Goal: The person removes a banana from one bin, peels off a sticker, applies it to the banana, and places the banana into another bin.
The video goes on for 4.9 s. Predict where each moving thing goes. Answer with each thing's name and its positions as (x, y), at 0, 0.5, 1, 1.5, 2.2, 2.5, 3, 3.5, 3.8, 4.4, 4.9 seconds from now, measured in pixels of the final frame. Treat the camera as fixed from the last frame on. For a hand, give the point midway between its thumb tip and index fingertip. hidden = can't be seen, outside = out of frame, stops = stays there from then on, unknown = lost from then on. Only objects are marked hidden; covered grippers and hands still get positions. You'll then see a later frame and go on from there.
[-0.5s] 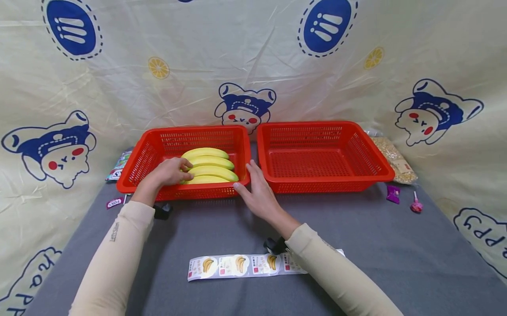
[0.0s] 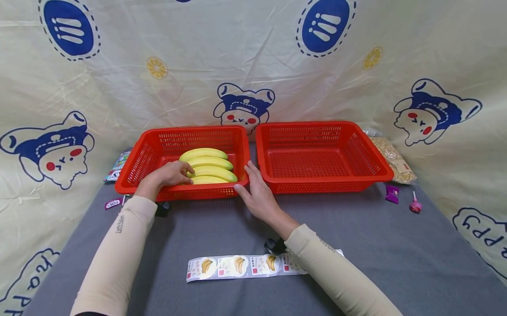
yellow banana: (205, 180) (205, 180) (205, 180) (205, 178) (204, 175) (205, 163) (193, 145) (201, 190) (214, 209) (243, 221) (259, 222)
left hand: (204, 178) (205, 180) (207, 180) (209, 179) (211, 173) (206, 161) (191, 146) (198, 190) (212, 207) (241, 218) (256, 223)

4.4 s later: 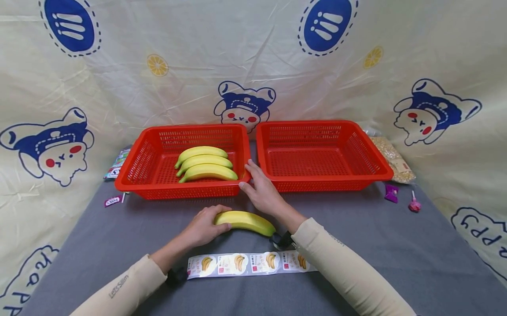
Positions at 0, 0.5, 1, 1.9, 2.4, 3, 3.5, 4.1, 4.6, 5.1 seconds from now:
yellow banana: (243, 219) (259, 220) stops
left hand: (241, 217) (257, 221) (259, 220) (258, 218) (281, 252) (311, 259) stops
right hand: (251, 175) (251, 175) (252, 174) (273, 192) (304, 227) (329, 250) (328, 252) (325, 253) stops

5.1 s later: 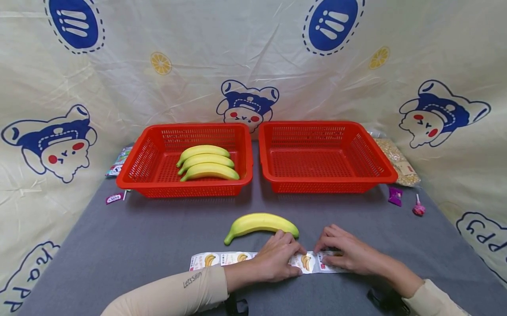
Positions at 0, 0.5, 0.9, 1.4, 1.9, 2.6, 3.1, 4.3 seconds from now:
banana label sticker: (330, 261) (330, 261) (330, 260) (332, 261) (346, 256) (337, 257) (319, 258) (270, 221)
left hand: (311, 260) (312, 261) (313, 261) (312, 261) (312, 261) (315, 246) (310, 251) (265, 223)
right hand: (326, 256) (325, 257) (328, 256) (334, 257) (353, 247) (336, 240) (315, 240) (291, 223)

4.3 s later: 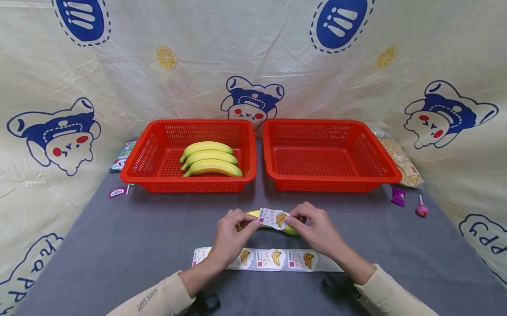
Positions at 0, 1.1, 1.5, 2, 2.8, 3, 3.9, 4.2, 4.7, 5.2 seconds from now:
right hand: (295, 221) (285, 217) (285, 218) (286, 216) (285, 214) (285, 213) (277, 218) stops

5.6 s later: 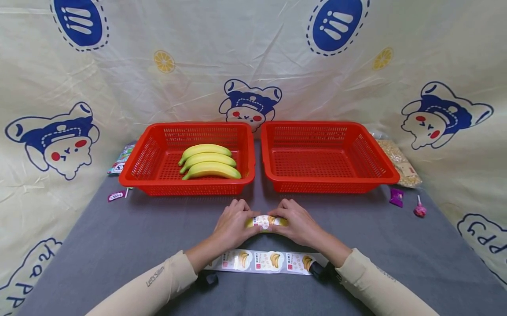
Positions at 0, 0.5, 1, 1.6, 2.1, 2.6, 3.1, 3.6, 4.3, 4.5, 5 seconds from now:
yellow banana: (265, 224) (264, 224) (263, 224) (265, 224) (264, 225) (265, 225) (265, 225) (265, 226) (291, 193) (310, 168) (324, 149)
banana label sticker: (266, 221) (266, 222) (266, 221) (266, 222) (266, 223) (266, 224) (266, 224) (266, 224) (288, 191) (306, 165) (322, 146)
left hand: (270, 220) (268, 221) (267, 221) (270, 222) (267, 223) (265, 223) (263, 225) (259, 226) (279, 198) (295, 174) (313, 152)
right hand: (276, 222) (275, 223) (275, 221) (278, 222) (278, 222) (296, 207) (338, 185) (350, 180) stops

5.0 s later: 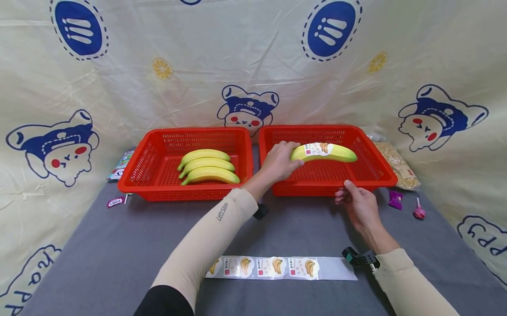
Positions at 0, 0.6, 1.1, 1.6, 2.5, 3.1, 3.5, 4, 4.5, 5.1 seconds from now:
yellow banana: (321, 152) (314, 165) (308, 174) stops
banana label sticker: (318, 149) (313, 162) (311, 173) stops
left hand: (310, 155) (304, 167) (302, 172) (301, 174) (300, 162) (239, 153) (208, 159) (208, 165) (212, 171) (212, 174)
right hand: (348, 183) (349, 184) (349, 184) (349, 184) (325, 195) (264, 193) (256, 179) (252, 173) stops

